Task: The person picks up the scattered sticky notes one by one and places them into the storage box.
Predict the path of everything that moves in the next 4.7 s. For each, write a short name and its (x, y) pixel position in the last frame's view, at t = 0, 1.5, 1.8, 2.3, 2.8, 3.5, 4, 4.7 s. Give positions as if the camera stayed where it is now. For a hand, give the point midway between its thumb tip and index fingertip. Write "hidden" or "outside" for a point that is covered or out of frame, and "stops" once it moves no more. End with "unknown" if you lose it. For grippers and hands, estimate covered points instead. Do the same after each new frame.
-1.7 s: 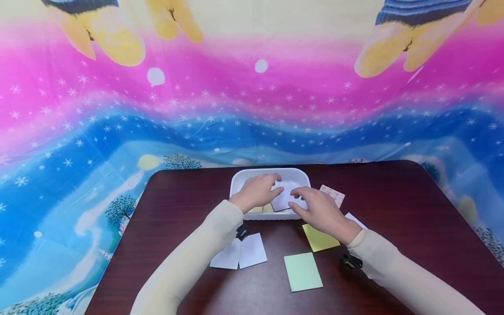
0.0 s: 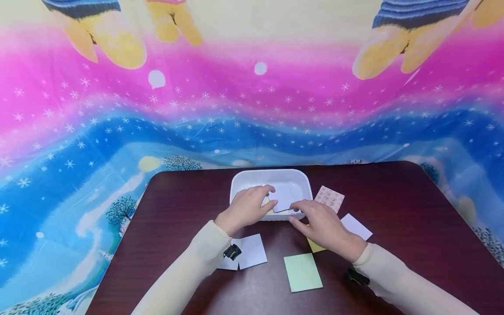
left hand: (278, 198) (278, 217) (279, 218) (285, 226) (292, 231) (299, 236) (303, 236) (310, 234)
right hand: (292, 215) (303, 225) (305, 228) (308, 232) (313, 233) (322, 228) (330, 223) (336, 216)

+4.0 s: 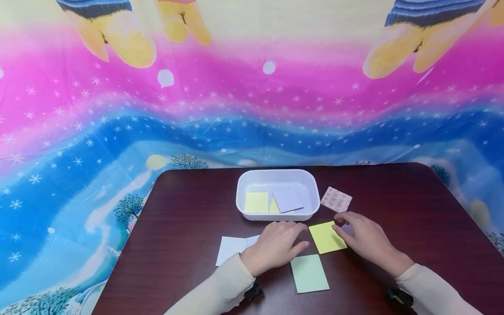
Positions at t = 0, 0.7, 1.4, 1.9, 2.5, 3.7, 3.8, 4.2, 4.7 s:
left hand: (310, 237) (317, 235) (324, 233) (325, 233) (328, 234) (329, 230) (329, 230) (327, 229) (326, 227)
right hand: (338, 224) (343, 218) (343, 208) (340, 201) (340, 200) (342, 207) (342, 207) (343, 206) (344, 202)

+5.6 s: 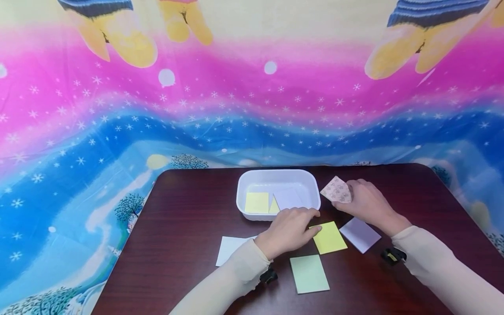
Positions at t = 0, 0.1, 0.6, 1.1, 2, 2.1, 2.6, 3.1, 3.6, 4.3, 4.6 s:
pink patterned sticky note pad: (336, 191) (335, 190) (333, 190) (328, 193) (320, 192) (319, 192) (314, 190) (308, 189) (301, 189) (293, 189) (291, 190)
left hand: (324, 222) (323, 221) (318, 217) (313, 216) (306, 213) (305, 213) (299, 210) (292, 208) (288, 206) (285, 203) (282, 202)
right hand: (344, 197) (343, 196) (338, 194) (333, 198) (326, 197) (325, 197) (321, 195) (313, 193) (308, 194) (298, 195) (298, 197)

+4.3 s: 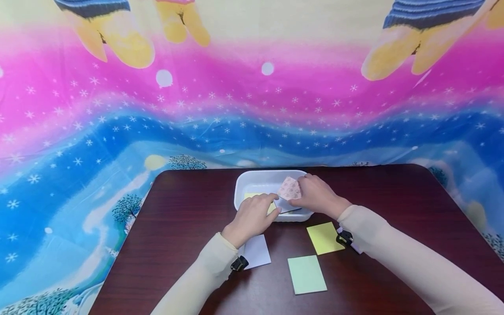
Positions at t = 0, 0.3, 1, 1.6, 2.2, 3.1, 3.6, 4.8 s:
pink patterned sticky note pad: (291, 190) (289, 191) (284, 192) (284, 195) (285, 197) (286, 198) stops
left hand: (282, 204) (280, 202) (276, 198) (273, 197) (274, 198) (274, 198) (273, 199) (271, 202)
right hand: (296, 196) (296, 198) (292, 200) (290, 201) (292, 205) (290, 204) (285, 194) (287, 195)

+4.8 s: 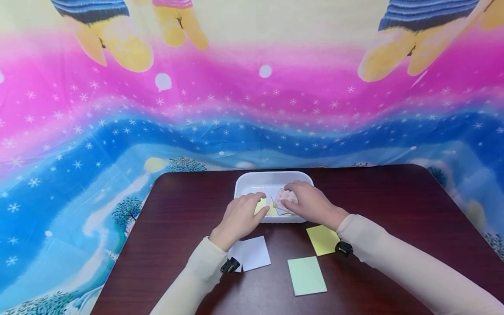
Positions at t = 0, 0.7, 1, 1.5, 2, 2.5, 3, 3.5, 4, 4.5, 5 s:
left hand: (270, 203) (269, 207) (269, 209) (268, 215) (268, 218) (268, 222) (268, 228) (268, 233) (262, 235) (257, 236) (252, 237)
right hand: (286, 196) (286, 201) (286, 204) (287, 210) (286, 220) (285, 229) (285, 239) (285, 241) (282, 243) stops

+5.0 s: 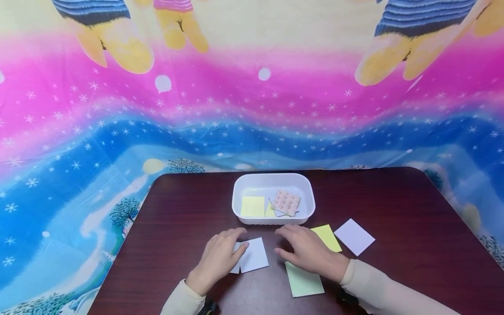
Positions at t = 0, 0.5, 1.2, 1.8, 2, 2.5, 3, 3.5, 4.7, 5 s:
pale blue sticky note pad: (227, 257) (227, 257) (227, 257) (227, 257) (227, 257) (228, 256) (228, 254) (226, 253) (223, 242) (223, 240)
left hand: (250, 238) (244, 239) (236, 240) (240, 256) (238, 259) (235, 257) (234, 255) (233, 255) (229, 243) (229, 242)
right hand: (277, 243) (275, 243) (270, 245) (269, 248) (269, 248) (268, 249) (267, 248) (267, 248) (261, 244) (260, 244)

